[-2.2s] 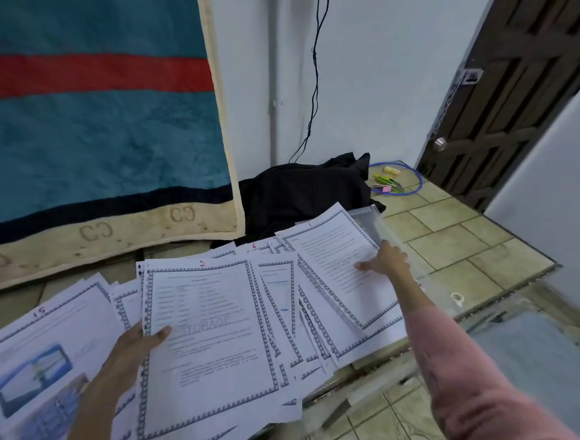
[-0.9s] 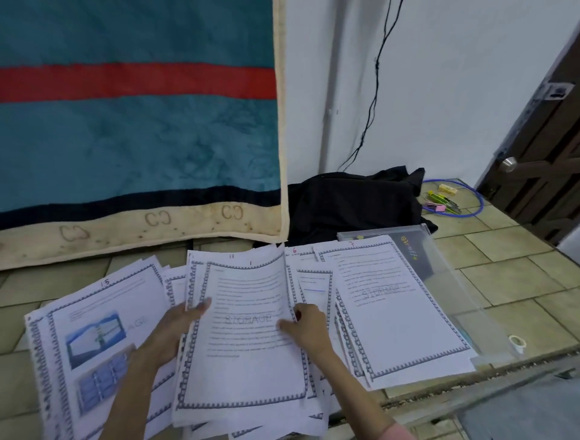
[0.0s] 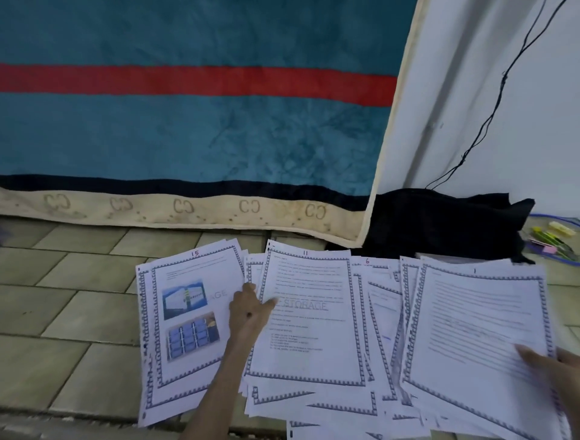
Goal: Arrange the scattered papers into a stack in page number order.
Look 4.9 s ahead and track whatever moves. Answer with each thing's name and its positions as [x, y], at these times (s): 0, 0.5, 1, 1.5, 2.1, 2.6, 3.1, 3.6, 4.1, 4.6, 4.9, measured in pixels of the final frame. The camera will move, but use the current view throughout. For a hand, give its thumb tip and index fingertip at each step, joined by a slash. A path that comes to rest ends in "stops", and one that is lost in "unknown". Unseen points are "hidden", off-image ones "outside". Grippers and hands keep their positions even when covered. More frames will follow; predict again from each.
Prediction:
bordered text sheet numbered 1: [480, 345] [508, 354] [492, 348] [491, 347] [474, 335] [524, 348] [549, 348] [574, 357] [562, 355] outside [520, 348]
bordered text sheet numbered 2: hidden hidden hidden [424, 307] [420, 313] [477, 338] [504, 344] [538, 356] [522, 352] [496, 352] [481, 353]
bordered text sheet numbered 11: [306, 316] [259, 292] [223, 312] [227, 306] stops
bordered text sheet numbered 7: [540, 369] [540, 369] [540, 369] [540, 369] [540, 369] [540, 369] [540, 369] [498, 305] [432, 194] [450, 313] [425, 304]
left hand: [276, 296]/[252, 285] [213, 286]/[207, 283] [282, 283]/[281, 274] [428, 330]/[420, 336] [400, 305]/[410, 303] [429, 336]/[443, 319] [476, 423]/[473, 366] [445, 291]/[453, 293] [377, 219]/[377, 192] [452, 373]/[472, 365] [460, 404]/[461, 365]
right hand: [526, 359]/[535, 376] [546, 360]/[560, 384] [523, 360]/[530, 372] [530, 364]/[531, 375] [496, 357]/[488, 345] [538, 363]/[531, 366] [547, 372]/[536, 366] [553, 370]/[545, 367] [552, 369]/[539, 365] [554, 367]/[545, 362] [530, 357]/[533, 363]

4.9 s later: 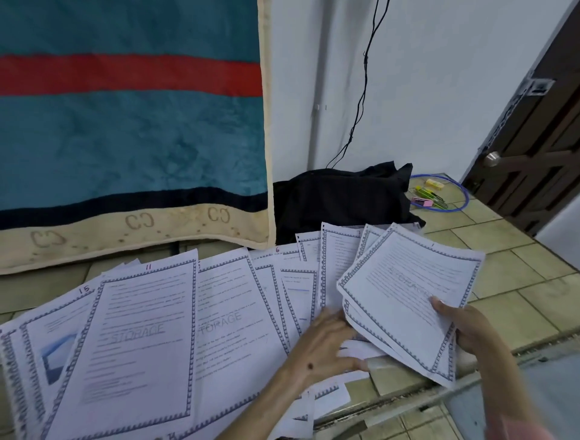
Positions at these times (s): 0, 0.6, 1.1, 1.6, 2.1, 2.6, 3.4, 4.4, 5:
bordered text sheet numbered 1: [412, 295] [400, 296] stops
bordered text sheet numbered 11: [131, 345] [131, 345] [131, 345] [113, 354] [113, 349] [110, 353] [105, 352] [106, 349] [178, 323]
bordered text sheet numbered 5: [231, 336] [231, 336] [219, 330] [182, 348] hidden hidden hidden hidden [257, 354]
bordered picture sheet numbered 14: [269, 299] [269, 299] [269, 299] [237, 328] [192, 367] [196, 361] hidden hidden hidden
bordered text sheet numbered 10: hidden hidden hidden [277, 291] [277, 291] [246, 331] [174, 366] [173, 358] hidden
hard drive diagram sheet numbered 4: [299, 299] [299, 299] [299, 299] [299, 299] [299, 299] [299, 299] [254, 339] hidden hidden
bordered text sheet numbered 3: hidden hidden hidden hidden hidden hidden hidden [251, 313] [408, 240]
left hand: [372, 362]/[371, 326] [193, 313]/[174, 306] [169, 313]/[172, 285] [169, 313]/[172, 317] [181, 301]/[192, 306] [180, 325]/[182, 321] [170, 326]/[170, 318] [170, 324]/[168, 317] [248, 278]/[250, 302]
right hand: [420, 300]/[426, 302] [369, 281]/[375, 267] [243, 315]/[245, 327] [238, 316]/[251, 303] [165, 318]/[164, 338] [269, 305]/[263, 304] [287, 347]/[311, 322] [269, 295]/[270, 302] [454, 247]/[445, 247]

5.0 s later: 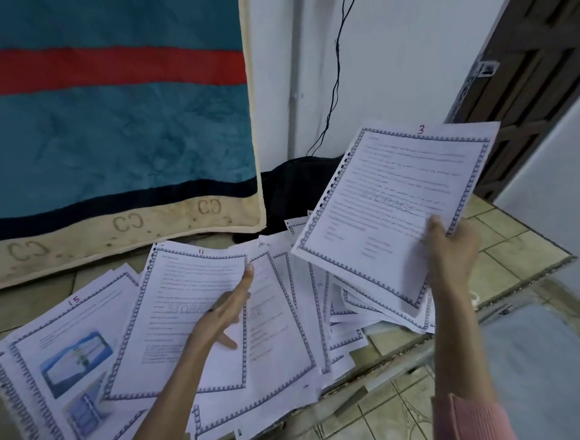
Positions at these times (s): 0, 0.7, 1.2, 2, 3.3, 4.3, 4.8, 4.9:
bordered text sheet numbered 11: [186, 318] [161, 315] [147, 322] [154, 329] stops
hard drive diagram sheet numbered 4: hidden [326, 274] [320, 282] [375, 189] [278, 299] [258, 308] [246, 302] [243, 301]
bordered text sheet numbered 3: [394, 213] [248, 306] [239, 321] [236, 329] [273, 299] [266, 307] [261, 317] [261, 318]
left hand: [251, 265]/[252, 289] [186, 277]/[223, 287] [201, 314]/[203, 298] [201, 306]/[206, 296] [238, 276]/[243, 272] [244, 280]/[245, 269] [235, 301]/[233, 282] [234, 299]/[232, 283]
right hand: [435, 214]/[427, 216] [281, 280]/[292, 290] [332, 262]/[336, 274] [452, 169]/[438, 171] [321, 266]/[307, 253] [368, 244]/[379, 251] [409, 294]/[432, 295] [416, 290]/[436, 293]

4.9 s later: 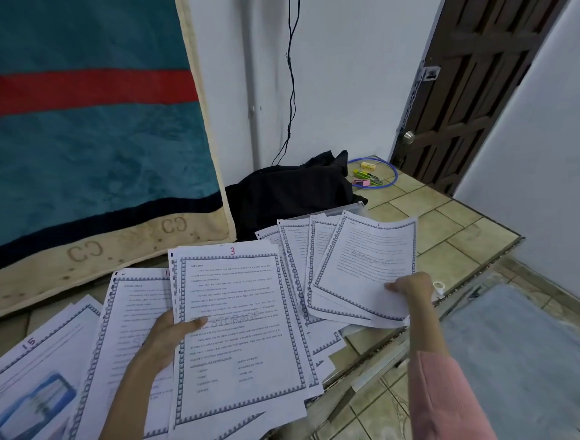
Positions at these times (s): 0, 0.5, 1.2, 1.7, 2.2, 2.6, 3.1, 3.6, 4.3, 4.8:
bordered text sheet numbered 1: [367, 265] [333, 234] [258, 301] [208, 309] [197, 263] [274, 267] [333, 277] [327, 281] stops
bordered text sheet numbered 2: [344, 277] [281, 258] [204, 349] [207, 319] hidden hidden hidden hidden hidden hidden
bordered text sheet numbered 11: [125, 349] [125, 349] [125, 349] [125, 349] [125, 349] [125, 349] [157, 341] [232, 313] [205, 341] [179, 329]
bordered text sheet numbered 5: hidden hidden hidden hidden [237, 382] [237, 382] [237, 382] [208, 367] outside [182, 332]
hard drive diagram sheet numbered 4: [217, 319] [205, 315] hidden hidden hidden hidden hidden hidden hidden hidden
bordered text sheet numbered 3: [237, 334] [234, 329] [185, 279] [191, 278] [201, 248] hidden hidden hidden hidden hidden
left hand: [208, 318]/[205, 301] [210, 316]/[199, 298] [179, 296]/[177, 293] [140, 282]/[156, 275] [175, 288]/[168, 275] [110, 346]/[72, 354] [126, 319]/[134, 312] [177, 312]/[180, 309] outside [141, 286]/[145, 285]
right hand: [386, 286]/[405, 286] [354, 277]/[343, 263] [298, 315]/[291, 311] [239, 298]/[245, 280] [232, 269]/[238, 256] [298, 263]/[305, 261] [347, 282]/[375, 260] [253, 285]/[221, 256] [147, 335]/[161, 329] [313, 260]/[316, 259]

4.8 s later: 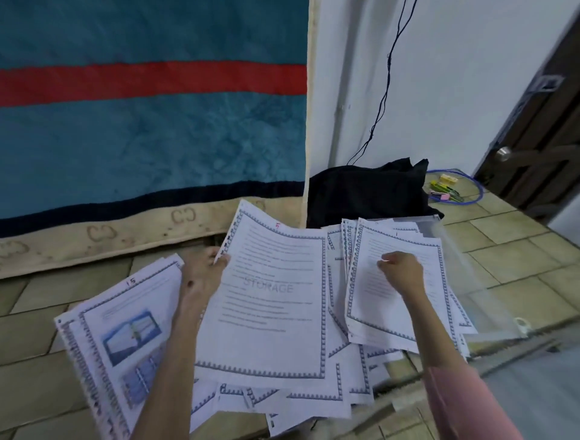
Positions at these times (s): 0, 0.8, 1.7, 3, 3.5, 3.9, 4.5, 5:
bordered text sheet numbered 1: [399, 286] [403, 287] [340, 285] [339, 299] [341, 291] [331, 298] [324, 303] [326, 298]
bordered text sheet numbered 2: hidden hidden [322, 292] [321, 308] [323, 302] [315, 301] [304, 293] [311, 301]
bordered text sheet numbered 11: [268, 334] [291, 365] stops
bordered text sheet numbered 7: [349, 259] [357, 246] [305, 235] [147, 337] [128, 342] stops
bordered text sheet numbered 5: [267, 299] [237, 332] stops
hard drive diagram sheet numbered 4: hidden hidden hidden hidden [259, 271] [237, 251] [232, 251] [232, 250]
bordered text sheet numbered 3: hidden hidden [308, 283] [298, 299] [291, 282] [283, 276] stops
left hand: [226, 254]/[227, 254] [359, 269]/[352, 271] [278, 258]/[277, 249] [122, 304]/[92, 309] [272, 263]/[266, 259] [251, 257]/[248, 251] stops
right hand: [381, 265]/[383, 264] [407, 290]/[443, 298] [369, 281]/[361, 268] [361, 286]/[362, 287] [367, 282]/[366, 280] [361, 290]/[357, 279] [356, 289]/[361, 281] [356, 290]/[350, 279]

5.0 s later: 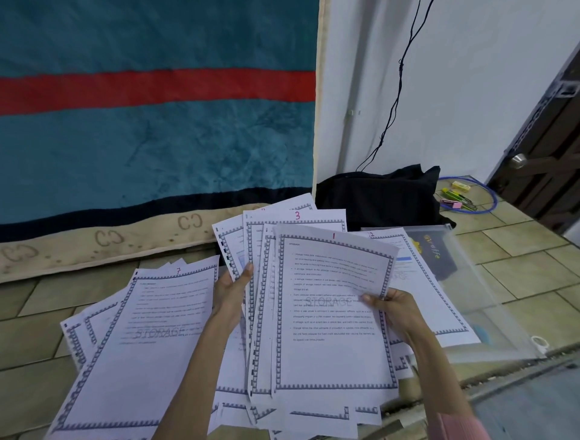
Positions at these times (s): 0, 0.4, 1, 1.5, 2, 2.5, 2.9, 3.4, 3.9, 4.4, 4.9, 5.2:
bordered text sheet numbered 1: [333, 313] [335, 311] [328, 313] [357, 302] [371, 292] [277, 274] [274, 265] [287, 259] [285, 256] [281, 244] [323, 274] [330, 301]
bordered text sheet numbered 2: [317, 313] [317, 311] [321, 314] [349, 318] [361, 311] hidden hidden hidden hidden hidden hidden hidden
bordered text sheet numbered 5: [236, 358] [236, 358] [236, 358] [236, 358] [265, 319] [282, 317] hidden hidden hidden hidden hidden hidden
hard drive diagram sheet numbered 4: [237, 259] [239, 257] [261, 246] [337, 229] [306, 236] [263, 246] hidden hidden hidden hidden hidden hidden
blue-banded sheet numbered 13: [421, 289] [421, 289] [421, 289] [421, 289] [421, 289] [421, 289] [421, 289] [421, 289] [421, 289] [406, 293] [435, 279] [430, 293]
left hand: [254, 265]/[252, 257] [254, 264]/[253, 257] [255, 255]/[258, 252] [256, 278]/[233, 271] [245, 279]/[246, 275] [248, 245]/[238, 230] [242, 245]/[210, 220] [250, 253]/[239, 234] [264, 268]/[255, 258] [266, 253]/[255, 240] [307, 271]/[298, 256] [314, 290]/[306, 280]
right hand: [365, 304]/[358, 291] [358, 294]/[361, 282] [361, 301]/[354, 285] [386, 285]/[385, 283] [401, 281]/[397, 291] [316, 247]/[321, 234] [317, 241]/[324, 221] [311, 251]/[319, 229] [306, 271]/[315, 256] [415, 293]/[446, 290] [434, 284]/[427, 259] [417, 296]/[397, 288]

